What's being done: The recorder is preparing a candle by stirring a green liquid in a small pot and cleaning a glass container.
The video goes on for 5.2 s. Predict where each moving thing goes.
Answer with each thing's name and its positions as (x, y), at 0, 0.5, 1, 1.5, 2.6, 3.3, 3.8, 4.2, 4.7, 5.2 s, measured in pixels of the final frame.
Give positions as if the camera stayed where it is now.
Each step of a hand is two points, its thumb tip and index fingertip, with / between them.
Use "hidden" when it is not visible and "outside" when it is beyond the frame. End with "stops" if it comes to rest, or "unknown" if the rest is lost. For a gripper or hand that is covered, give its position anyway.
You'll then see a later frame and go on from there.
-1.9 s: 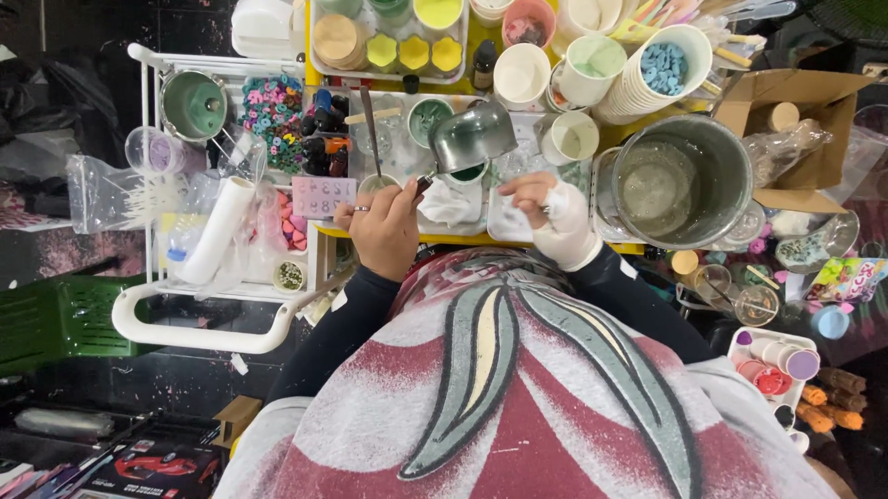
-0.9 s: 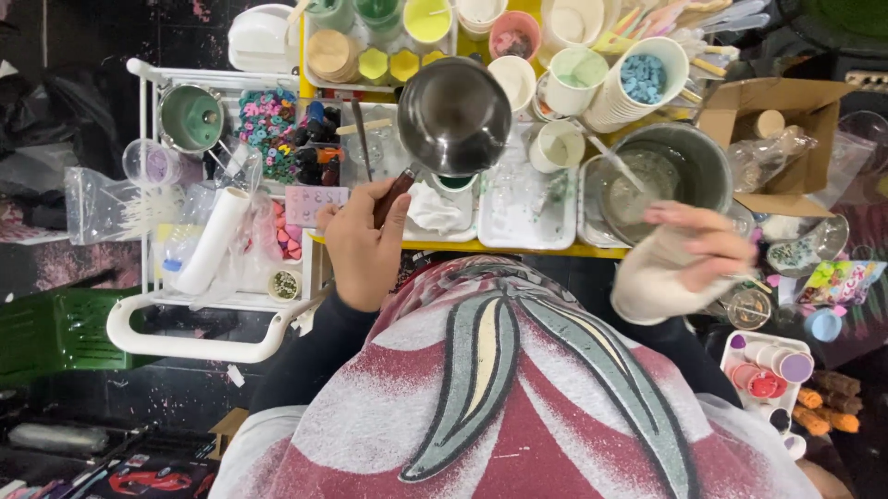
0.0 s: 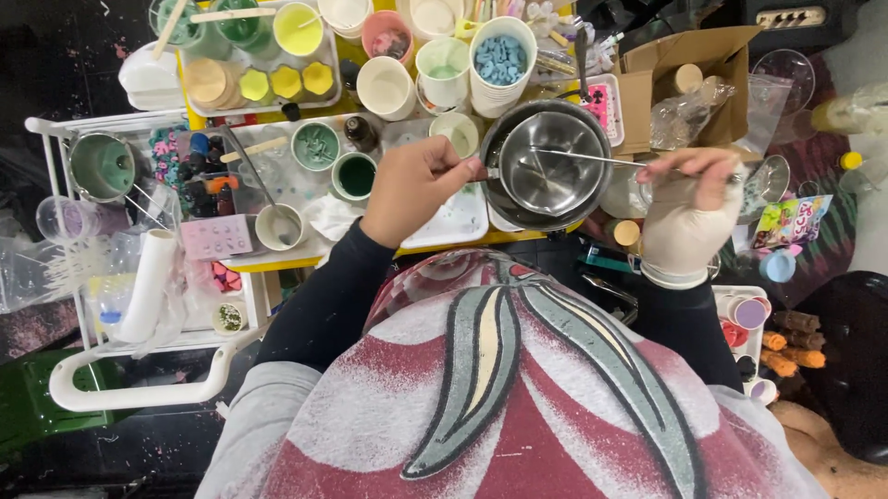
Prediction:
small steel pot with wooden handle: (551, 164) (534, 164) (520, 174) stops
thin metal stirring rod: (590, 157) (591, 156) (566, 158) (564, 145) (534, 154) stops
crumpled white tissue: (330, 216) (330, 216) (330, 216) (355, 223) (416, 228) (489, 240) (443, 272) (415, 261) (440, 259) (448, 262)
left hand: (473, 163)/(448, 173) (479, 155)/(460, 162) (451, 139)/(441, 128) (347, 215)/(331, 201) (357, 258)/(355, 242) (429, 285)/(428, 242) (355, 282)/(340, 290) (304, 278)/(307, 276) (346, 275)/(331, 249) (324, 219)/(304, 170)
right hand: (733, 166)/(693, 178) (701, 134)/(656, 141) (635, 141)/(621, 133) (614, 133)/(604, 113) (650, 232)/(665, 231) (449, 247)/(444, 242) (383, 291)/(380, 281) (363, 275)/(354, 267) (371, 270)/(379, 250) (393, 282)/(395, 269)

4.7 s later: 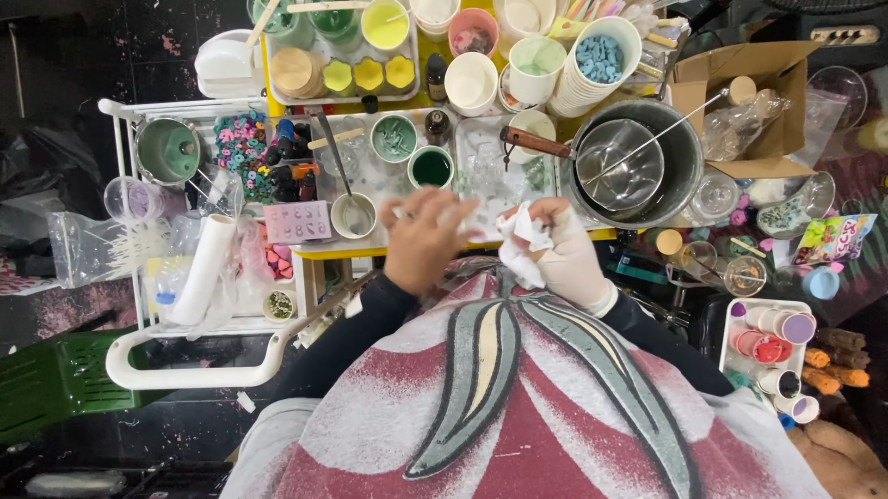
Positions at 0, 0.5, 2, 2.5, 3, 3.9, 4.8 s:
crumpled white tissue: (524, 243) (538, 245) (744, 223) (727, 227) (729, 221) (726, 211) (724, 208)
small brown glass bottle: (437, 126) (437, 126) (437, 126) (442, 113) (383, 107) (292, 24) (296, 20)
left hand: (487, 242)/(482, 215) (438, 192)/(430, 141) (508, 168)/(495, 156) (482, 123)/(455, 97) (434, 86)/(398, 76) (292, 30)/outside (306, 20)/outside
right hand: (516, 238)/(528, 218) (532, 252)/(532, 239) (784, 188)/(757, 208) (782, 194)/(747, 212) (797, 185)/(754, 210) (808, 185)/(762, 211) (800, 179)/(752, 209)

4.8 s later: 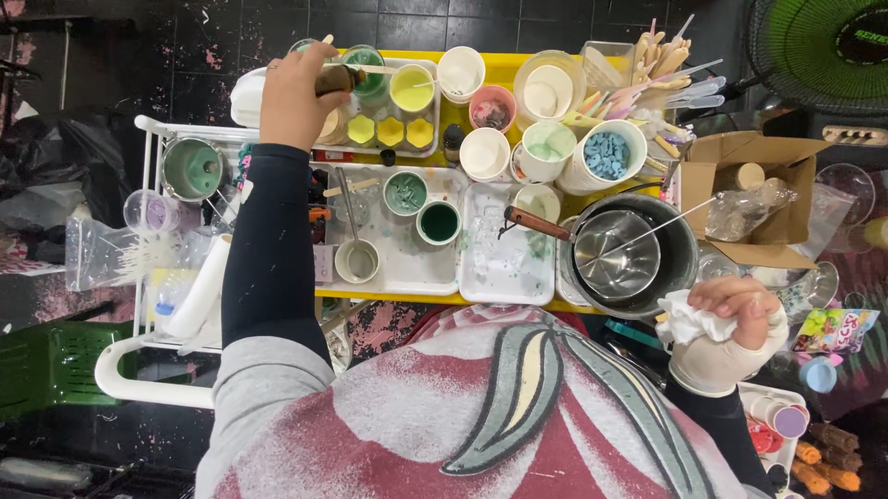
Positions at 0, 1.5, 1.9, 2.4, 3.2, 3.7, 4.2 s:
crumpled white tissue: (691, 319) (693, 317) (692, 317) (692, 318) (691, 317) (691, 322) (683, 337)
small brown glass bottle: (337, 79) (338, 70) (338, 67) (343, 49) (322, 35) (368, 202) (438, 281)
left hand: (345, 95)/(331, 55) (352, 81)/(333, 47) (353, 78)/(332, 20) (355, 55)/outside (330, 44)/(292, 2) (365, 205)/(355, 172) (448, 279)/(431, 258)
right hand: (760, 305)/(719, 322) (760, 303)/(719, 319) (760, 304)/(718, 321) (756, 303)/(716, 321) (758, 305)/(718, 320) (758, 310)/(720, 325) (744, 327)/(710, 339)

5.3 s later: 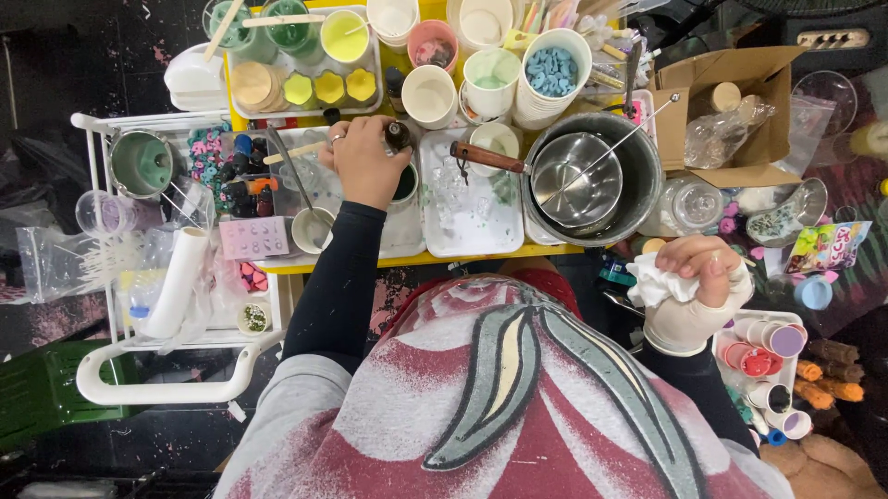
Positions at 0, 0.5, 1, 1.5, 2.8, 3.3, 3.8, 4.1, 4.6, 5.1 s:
small brown glass bottle: (397, 136) (402, 162) stops
clear glass jar: hidden hidden hidden hidden hidden (528, 225) (497, 313) (492, 320) (487, 328) (404, 295)
round wooden lid: (726, 97) (726, 97) (726, 97) (726, 97) (564, 124) (541, 227) (494, 328) (474, 340) (472, 351) (366, 330)
left hand: (410, 153)/(391, 126) (397, 169)/(373, 147) (582, 284)/(604, 290) (506, 186)/(509, 177) (451, 276)/(451, 267) (483, 289)/(468, 253) (486, 365)/(502, 297) (478, 369)/(503, 304) (468, 381)/(493, 314) (413, 332)/(392, 286)
right hand: (720, 266)/(686, 280) (740, 276)/(689, 294) (701, 222)/(687, 223) (584, 157)/(585, 153) (546, 142)/(579, 114) (521, 251)/(543, 205) (491, 357)/(479, 298) (464, 362)/(467, 309) (465, 370)/(453, 316) (363, 341)/(366, 292)

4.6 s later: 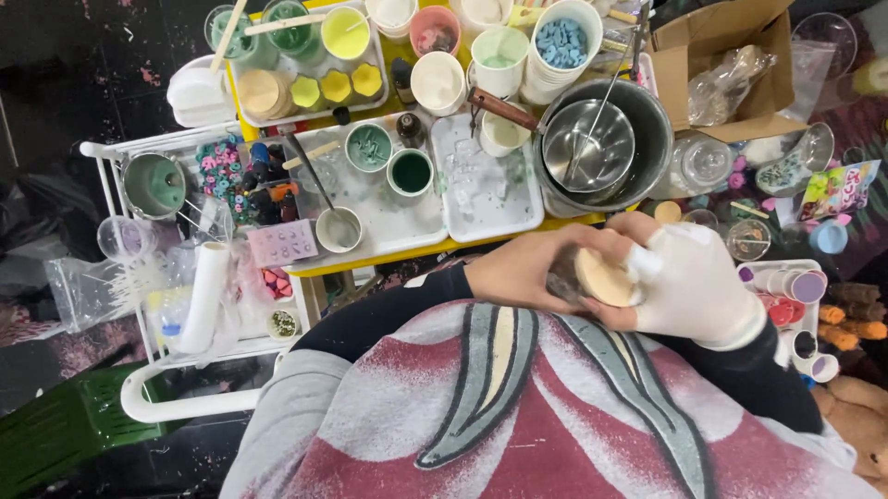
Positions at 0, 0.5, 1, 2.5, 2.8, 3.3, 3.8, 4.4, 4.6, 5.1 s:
small steel pot with wooden handle: (587, 144) (587, 144) (587, 144) (587, 144) (587, 144) (587, 144) (587, 144) (587, 144) (587, 144) (797, 93)
clear glass jar: (569, 277) (471, 245) (463, 244) (453, 187) stops
round wooden lid: (605, 276) (486, 250) (478, 243) (496, 230) (445, 204) (294, 32) (312, 37) (318, 28) stops
left hand: (584, 317)/(611, 244) (508, 269)/(486, 218) (490, 275)/(471, 219) (508, 261)/(477, 193) (466, 236)/(431, 170) (310, 41)/outside (319, 42)/(278, 2) (494, 94)/(487, 77) (610, 103)/(618, 70) (617, 85)/(636, 68)
right hand: (588, 302)/(579, 238) (467, 270)/(472, 215) (470, 261)/(466, 216) (486, 264)/(516, 218) (466, 266)/(480, 197) (503, 240)/(530, 171) (505, 243)/(527, 179) (663, 228)/(668, 226) (819, 123)/(816, 134) (782, 104)/(778, 100)

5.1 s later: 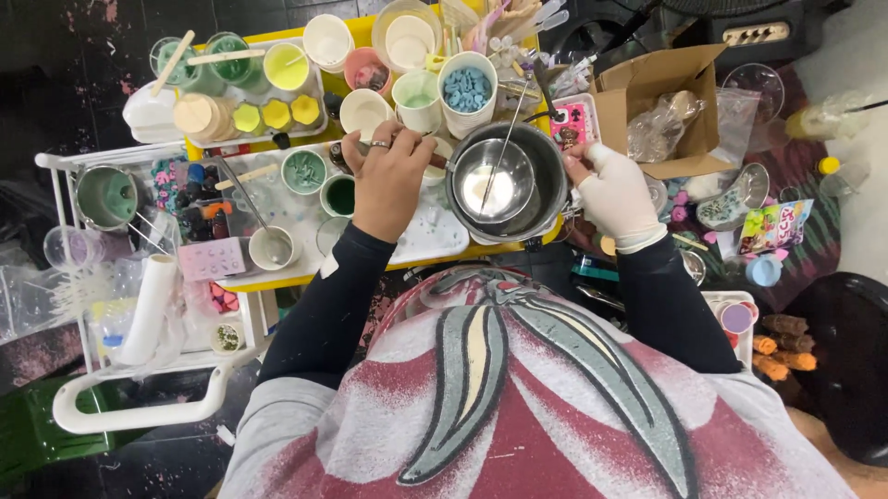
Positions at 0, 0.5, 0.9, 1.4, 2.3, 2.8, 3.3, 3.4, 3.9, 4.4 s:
small steel pot with wooden handle: (493, 180) (496, 174) (496, 175) (472, 181) stops
crumpled white tissue: hidden hidden hidden (600, 197) (458, 230) (462, 238) (402, 254) (391, 248) (363, 261) (372, 252)
clear glass jar: (333, 237) (333, 237) (333, 237) (335, 246) (339, 265) (410, 248) (423, 249) (426, 246) (414, 252) (407, 249)
left hand: (414, 157)/(428, 141) (418, 161)/(432, 147) (417, 161)/(434, 139) (385, 207)/(371, 172) (339, 262)/(275, 252) (396, 298)/(363, 199) (407, 303)/(394, 227) (415, 296)/(394, 212) (411, 294)/(354, 222) (391, 267)/(319, 194)
right hand: (568, 160)/(570, 155) (567, 176)/(570, 180) (570, 194)/(570, 204) (618, 143)/(622, 148) (452, 210)/(454, 191) (482, 241)/(501, 218) (448, 302)/(409, 273) (422, 311)/(378, 267) (474, 284)/(392, 251) (426, 356)/(358, 280)

